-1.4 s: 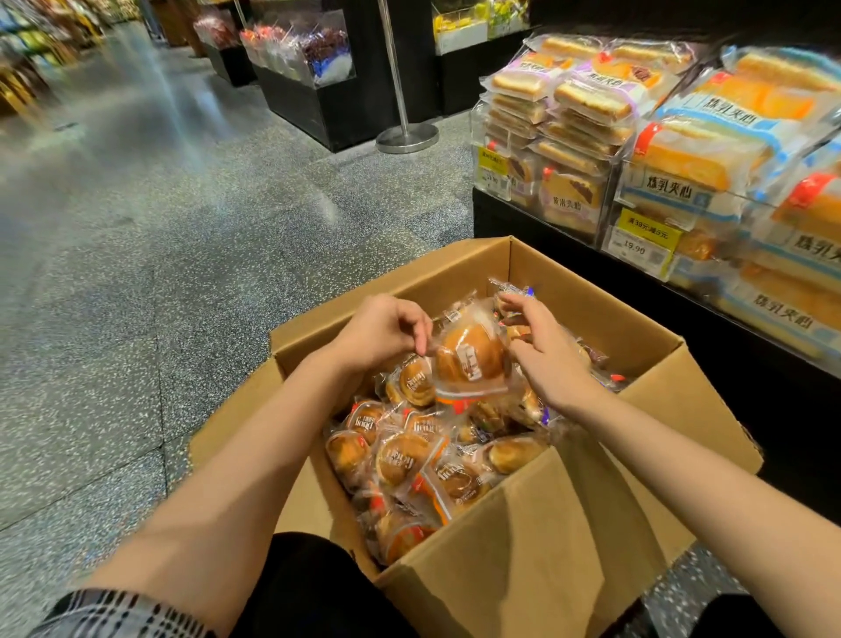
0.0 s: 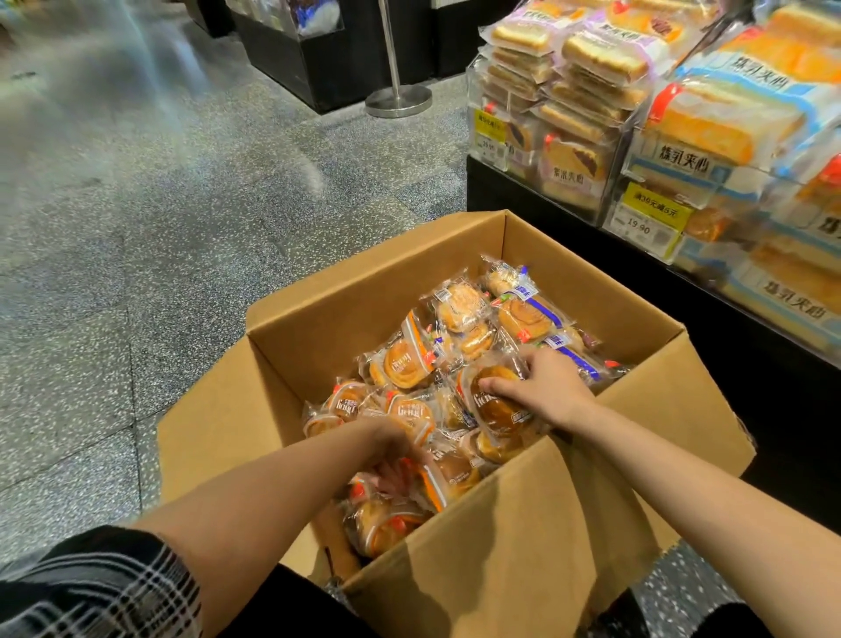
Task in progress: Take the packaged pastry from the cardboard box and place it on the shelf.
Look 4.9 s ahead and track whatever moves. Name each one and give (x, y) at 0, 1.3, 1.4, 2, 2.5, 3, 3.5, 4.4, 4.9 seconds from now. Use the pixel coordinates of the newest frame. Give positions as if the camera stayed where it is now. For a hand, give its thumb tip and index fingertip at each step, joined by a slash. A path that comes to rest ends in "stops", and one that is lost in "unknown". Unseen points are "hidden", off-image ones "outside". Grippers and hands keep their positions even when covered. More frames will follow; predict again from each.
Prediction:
round pastry in orange-striped clear wrapper: (499, 396) hidden hidden hidden outside hidden hidden hidden hidden
round pastry in orange-striped clear wrapper: (394, 476) outside outside outside outside outside outside outside outside
left hand: (419, 465)/(409, 480) (808, 285)/(754, 210) outside/(810, 215) outside outside outside outside outside outside
right hand: (477, 376)/(496, 376) outside outside outside outside outside outside outside outside

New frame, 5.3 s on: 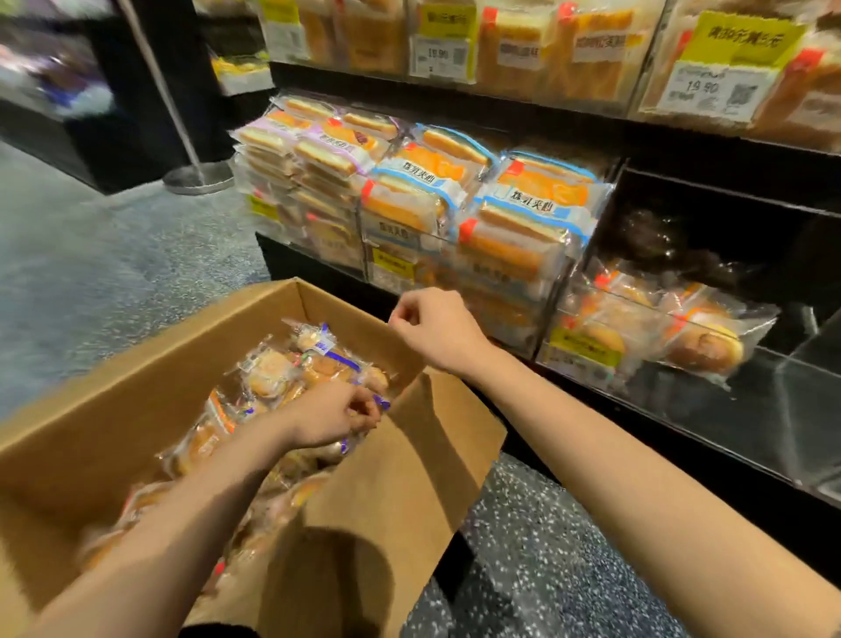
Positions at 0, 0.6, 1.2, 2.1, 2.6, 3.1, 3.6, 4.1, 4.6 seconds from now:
round pastry in orange-striped clear wrapper: hidden (194, 530) (177, 538) (206, 450) (203, 453) (221, 411) (265, 355) (465, 327) outside
round pastry in orange-striped clear wrapper: hidden (195, 635) (195, 635) (195, 635) (203, 629) (186, 456) (267, 336) (394, 306) (554, 306)
left hand: (370, 421)/(375, 427) (200, 523)/(212, 494) (216, 519)/(189, 511) (185, 609)/(203, 582) outside/(208, 564) (183, 460)/(176, 477) (254, 338)/(266, 340) (380, 323)/(401, 315) (562, 313)/(538, 297)
right hand: (395, 319)/(392, 332) (294, 438)/(292, 448) (293, 434)/(295, 440) (253, 457)/(266, 424) (249, 463)/(262, 426) (264, 401)/(299, 387) (349, 309)/(317, 320) (487, 280)/(454, 292) outside/(787, 178)

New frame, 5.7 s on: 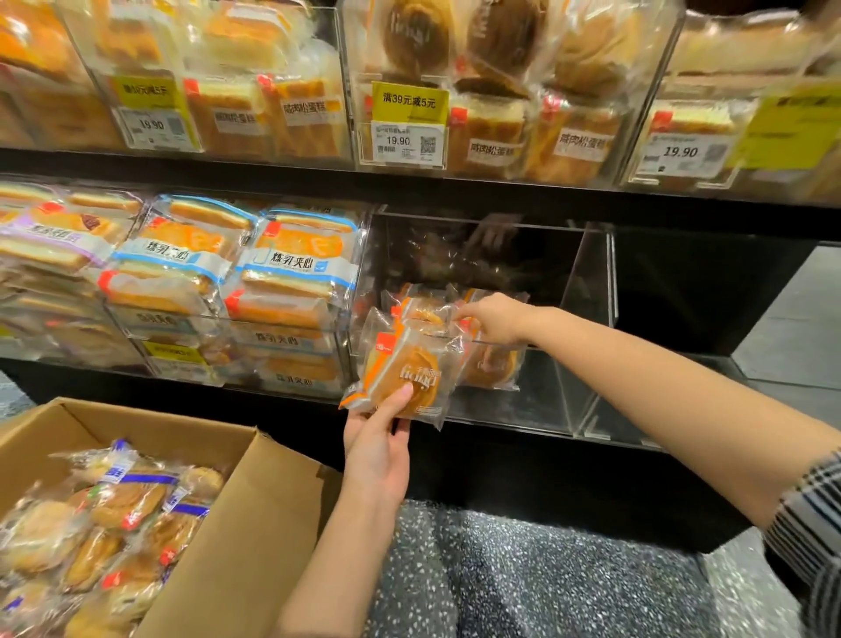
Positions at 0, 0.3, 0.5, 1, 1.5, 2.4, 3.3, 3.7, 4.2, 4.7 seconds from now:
round pastry in orange-striped clear wrapper: (406, 371) (426, 374) (430, 365) (489, 356) (484, 380) (472, 379) stops
round pastry in orange-striped clear wrapper: outside outside outside outside outside outside outside outside outside (82, 545)
left hand: (413, 390)/(392, 369) (434, 400)/(412, 374) (451, 400)/(435, 367) (418, 405)/(395, 375) (410, 408)/(394, 384) (145, 564)/(174, 542) outside outside outside outside
right hand: (479, 341)/(451, 312) (421, 318)/(420, 286) (435, 390)/(415, 340) (470, 342)/(484, 328) (469, 369)/(467, 358) (182, 470)/(189, 484) (130, 546)/(116, 543) (132, 543)/(115, 540) outside (99, 571)/(120, 516)

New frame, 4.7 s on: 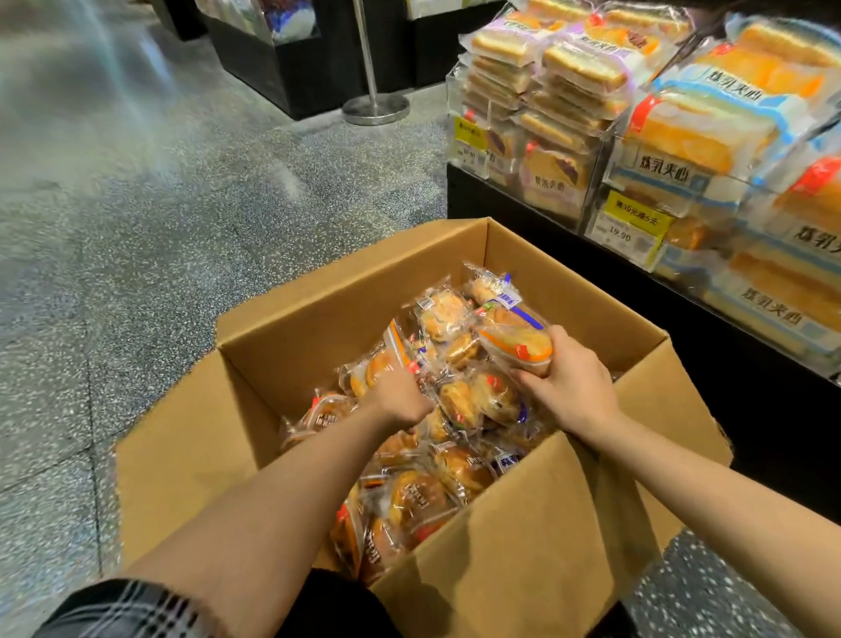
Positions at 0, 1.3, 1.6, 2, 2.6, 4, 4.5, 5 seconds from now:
round pastry in orange-striped clear wrapper: (516, 345) (536, 332) (628, 275) outside outside outside outside hidden
round pastry in orange-striped clear wrapper: (418, 418) (458, 345) (536, 274) (697, 297) outside outside outside outside
left hand: (425, 400)/(413, 414) (423, 318)/(414, 330) (515, 305)/(492, 304) (743, 276)/(715, 287) outside outside outside outside
right hand: (511, 371)/(534, 339) (531, 307)/(518, 331) (617, 257)/(592, 269) outside/(830, 252) outside outside outside outside

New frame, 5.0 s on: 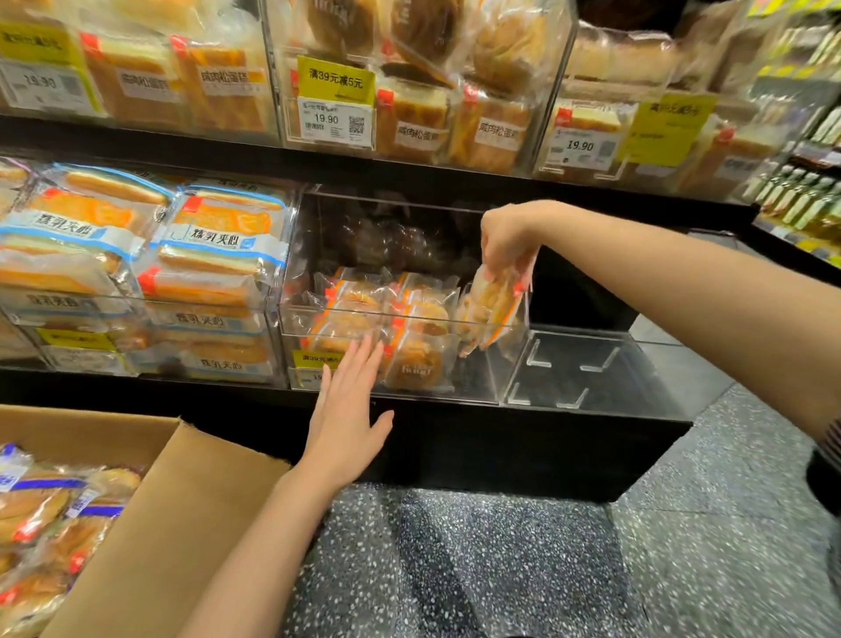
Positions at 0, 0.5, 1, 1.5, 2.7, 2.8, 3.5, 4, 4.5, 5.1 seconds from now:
round pastry in orange-striped clear wrapper: (494, 305) (475, 352) hidden hidden hidden hidden hidden hidden hidden (461, 361)
round pastry in orange-striped clear wrapper: hidden hidden hidden hidden outside outside outside outside outside (340, 216)
round pastry in orange-striped clear wrapper: hidden hidden hidden hidden outside outside outside outside outside (211, 308)
left hand: (391, 403)/(379, 331) (386, 413)/(379, 341) (309, 449)/(332, 423) outside outside outside outside outside outside (234, 329)/(190, 306)
right hand: (488, 276)/(492, 266) (467, 338)/(480, 326) (286, 266)/(289, 279) outside/(13, 516) outside outside outside outside outside (334, 232)/(346, 229)

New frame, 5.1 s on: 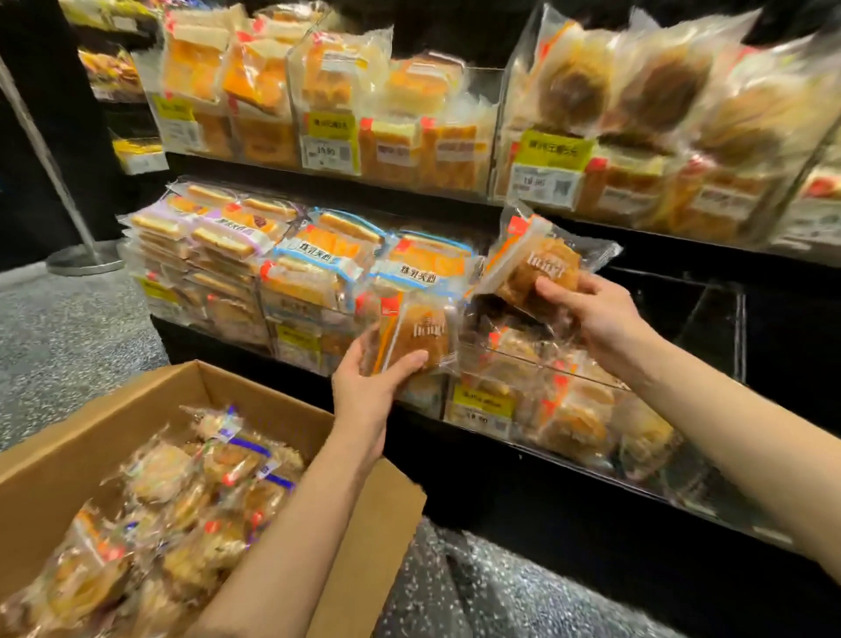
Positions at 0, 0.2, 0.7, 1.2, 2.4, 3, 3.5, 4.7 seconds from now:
round pastry in orange-striped clear wrapper: (539, 270) (538, 299) (521, 295) (521, 303) (520, 307) (520, 307) (520, 307) hidden
round pastry in orange-striped clear wrapper: (413, 334) (403, 332) (426, 337) (442, 341) (612, 310) (585, 328) (585, 341) hidden
left hand: (428, 356)/(393, 329) (412, 353)/(383, 336) (433, 357)/(403, 341) (446, 363)/(421, 343) (494, 375)/(491, 361) (499, 387)/(502, 373) (361, 466)/(370, 466) outside
right hand: (530, 284)/(537, 282) (531, 313)/(550, 298) (523, 298)/(549, 303) (519, 302)/(573, 300) (614, 306)/(637, 312) (587, 303)/(607, 292) (342, 341)/(340, 376) (161, 538)/(165, 534)

